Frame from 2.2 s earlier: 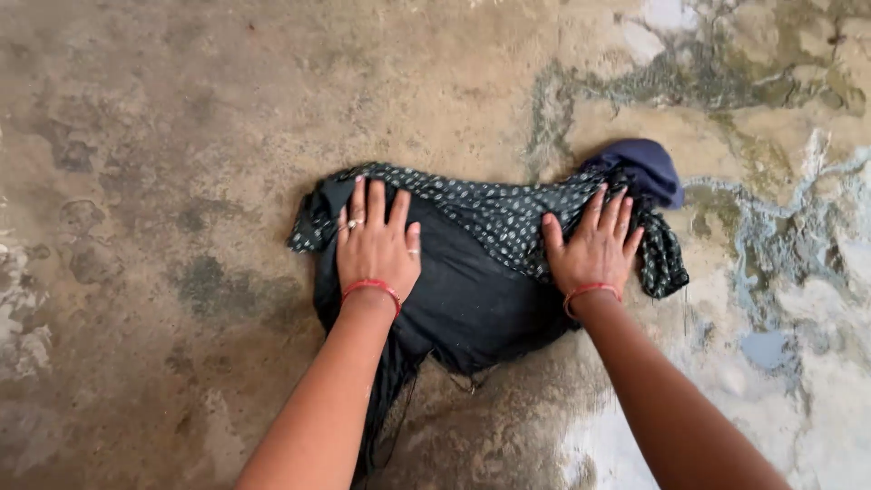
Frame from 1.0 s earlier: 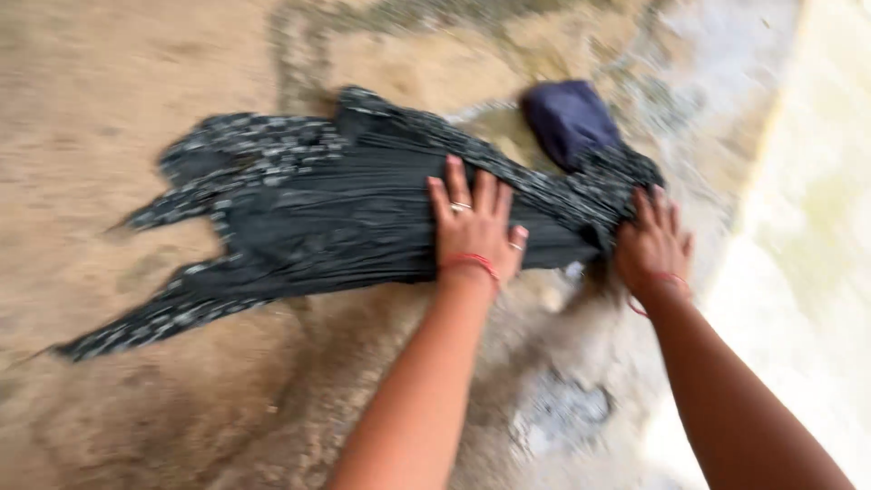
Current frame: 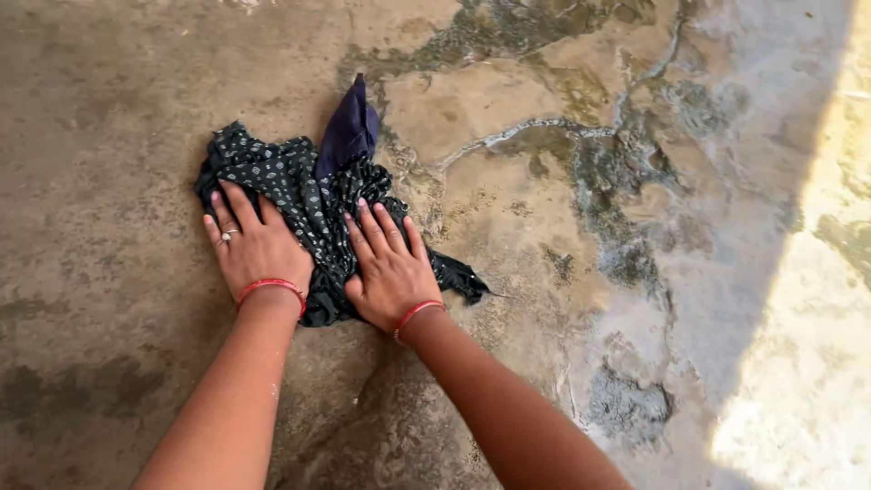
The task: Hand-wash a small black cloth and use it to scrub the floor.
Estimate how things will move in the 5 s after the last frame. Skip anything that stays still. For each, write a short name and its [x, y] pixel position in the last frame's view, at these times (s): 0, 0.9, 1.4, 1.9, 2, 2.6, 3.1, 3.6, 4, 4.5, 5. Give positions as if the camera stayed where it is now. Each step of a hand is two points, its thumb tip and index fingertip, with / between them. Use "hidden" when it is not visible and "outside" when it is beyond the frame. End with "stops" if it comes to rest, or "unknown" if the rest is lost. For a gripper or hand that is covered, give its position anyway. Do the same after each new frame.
black patterned cloth: [324, 218] [700, 364] [546, 306] [486, 342] [547, 386] [596, 449] outside outside outside outside outside
left hand: [281, 227]/[250, 188] [719, 415]/[749, 375] [425, 304]/[448, 259] [435, 384]/[447, 326] [507, 442]/[528, 379] outside/[595, 421] outside outside outside outside outside
right hand: [353, 280]/[351, 217] outside [576, 373]/[622, 346] outside/[625, 424] outside outside outside outside outside outside/[469, 480] unknown

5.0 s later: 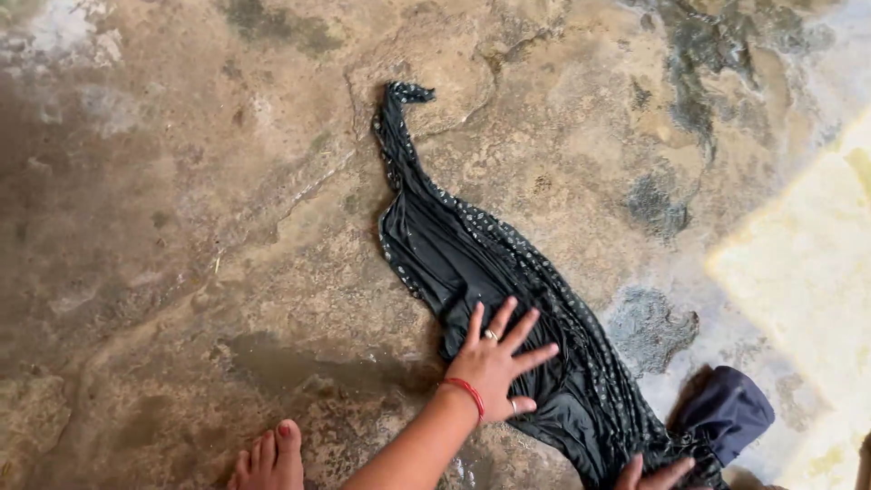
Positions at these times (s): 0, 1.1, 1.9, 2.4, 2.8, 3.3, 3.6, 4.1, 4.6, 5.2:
black patterned cloth: [538, 327] [402, 255] [346, 401] [519, 461] [458, 410] [179, 404] [303, 297] [354, 211] outside [76, 460]
left hand: [531, 403]/[553, 345] [344, 314]/[339, 256] outside/[329, 447] outside/[467, 446] [399, 424]/[395, 373] [92, 472]/[8, 449] [280, 320]/[232, 283] [275, 296]/[246, 256] outside outside

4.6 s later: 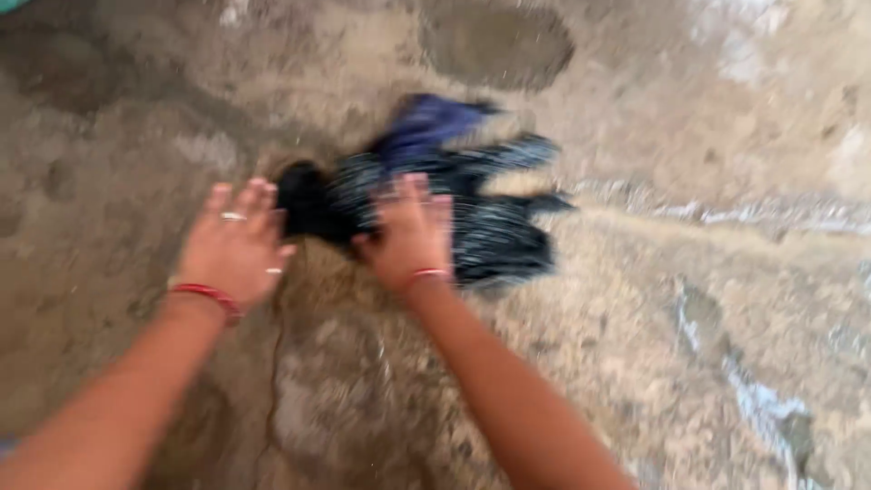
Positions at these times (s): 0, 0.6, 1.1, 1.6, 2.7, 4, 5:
black patterned cloth: [429, 204] [519, 281] [547, 371] [436, 317] [567, 248] [515, 30] [390, 20]
left hand: [294, 257]/[278, 214] [411, 381]/[418, 342] [360, 390]/[432, 338] [383, 280]/[379, 223] [526, 271]/[547, 223] [447, 100]/[431, 51] [409, 90]/[366, 38]
right hand: [363, 244]/[384, 195] [563, 336]/[556, 294] [478, 382]/[491, 358] [453, 271]/[461, 243] [539, 277]/[592, 236] [475, 25]/outside [392, 57]/[377, 20]

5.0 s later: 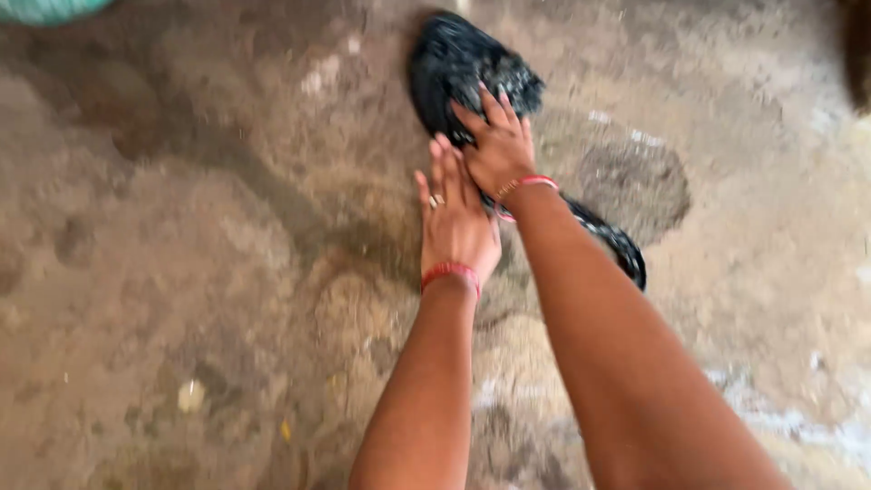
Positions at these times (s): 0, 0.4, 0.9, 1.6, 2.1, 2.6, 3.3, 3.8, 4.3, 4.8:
black patterned cloth: [479, 109] [645, 265] [437, 310] [429, 271] [283, 132] [214, 116] [100, 183] outside outside hidden
left hand: [492, 212]/[458, 147] [467, 228]/[475, 164] [263, 330]/[288, 208] [233, 328]/[239, 213] [156, 250]/[144, 189] [44, 270]/[44, 259] outside outside outside outside
right hand: [472, 149]/[464, 105] [615, 301]/[636, 255] [398, 368]/[408, 298] [397, 321]/[408, 257] [240, 201]/[257, 148] [207, 145]/[221, 100] [100, 249]/[93, 202] outside outside unknown

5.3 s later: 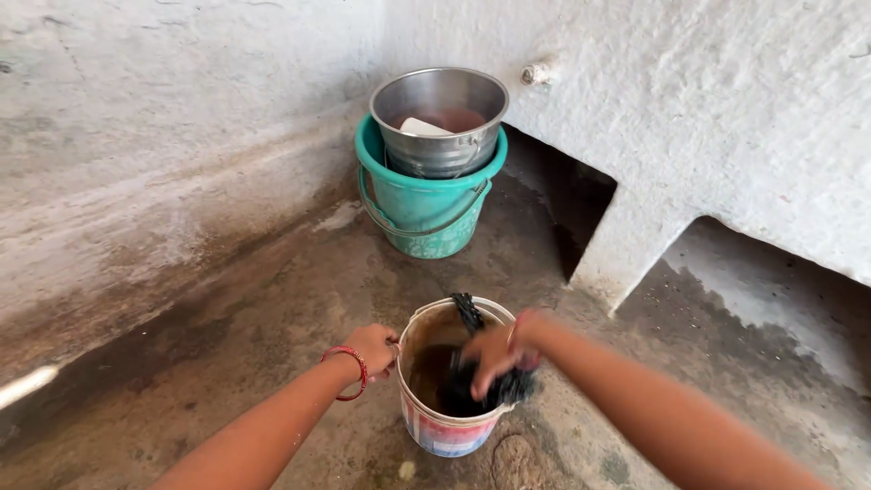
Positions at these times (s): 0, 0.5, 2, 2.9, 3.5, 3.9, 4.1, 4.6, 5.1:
black patterned cloth: [479, 377] [464, 365] [456, 386] [476, 404] [462, 390] [480, 350] [486, 324] [478, 328] [467, 313]
left hand: [401, 345]/[402, 352] [412, 332]/[415, 324] [405, 332]/[414, 332] [398, 328]/[409, 327] [423, 317]/[433, 316] [448, 316]/[443, 345] [441, 304]/[468, 342] [442, 279]/[465, 286] [410, 293]/[440, 321]
right hand: [473, 395]/[458, 373] [449, 417]/[435, 389] [467, 368]/[467, 369] [466, 418]/[461, 398] [464, 419]/[460, 389] [495, 322]/[492, 317] [504, 285]/[501, 282] [503, 296]/[469, 317] [482, 270]/[489, 282]

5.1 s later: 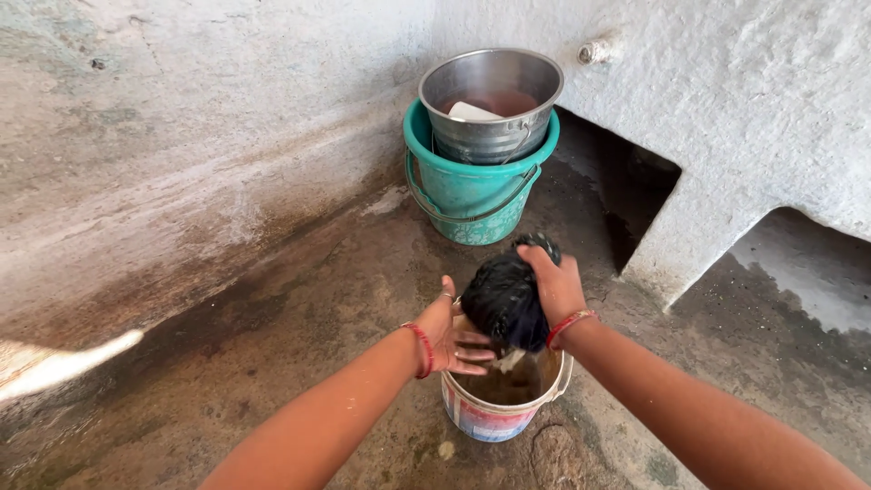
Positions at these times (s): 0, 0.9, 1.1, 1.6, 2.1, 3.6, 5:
black patterned cloth: [509, 299] [491, 303] [507, 304] [506, 320] [502, 309] [400, 323] [417, 295]
left hand: [450, 276]/[481, 306] [476, 263]/[484, 275] [495, 256]/[482, 269] [487, 259]/[483, 264] [479, 242]/[488, 246] [385, 286]/[392, 286] [324, 340]/[342, 325]
right hand: [526, 254]/[533, 268] [481, 345]/[501, 266] [486, 334]/[504, 295] [500, 336]/[492, 335] [500, 325]/[492, 326] [448, 326]/[439, 297] [447, 235]/[470, 234]

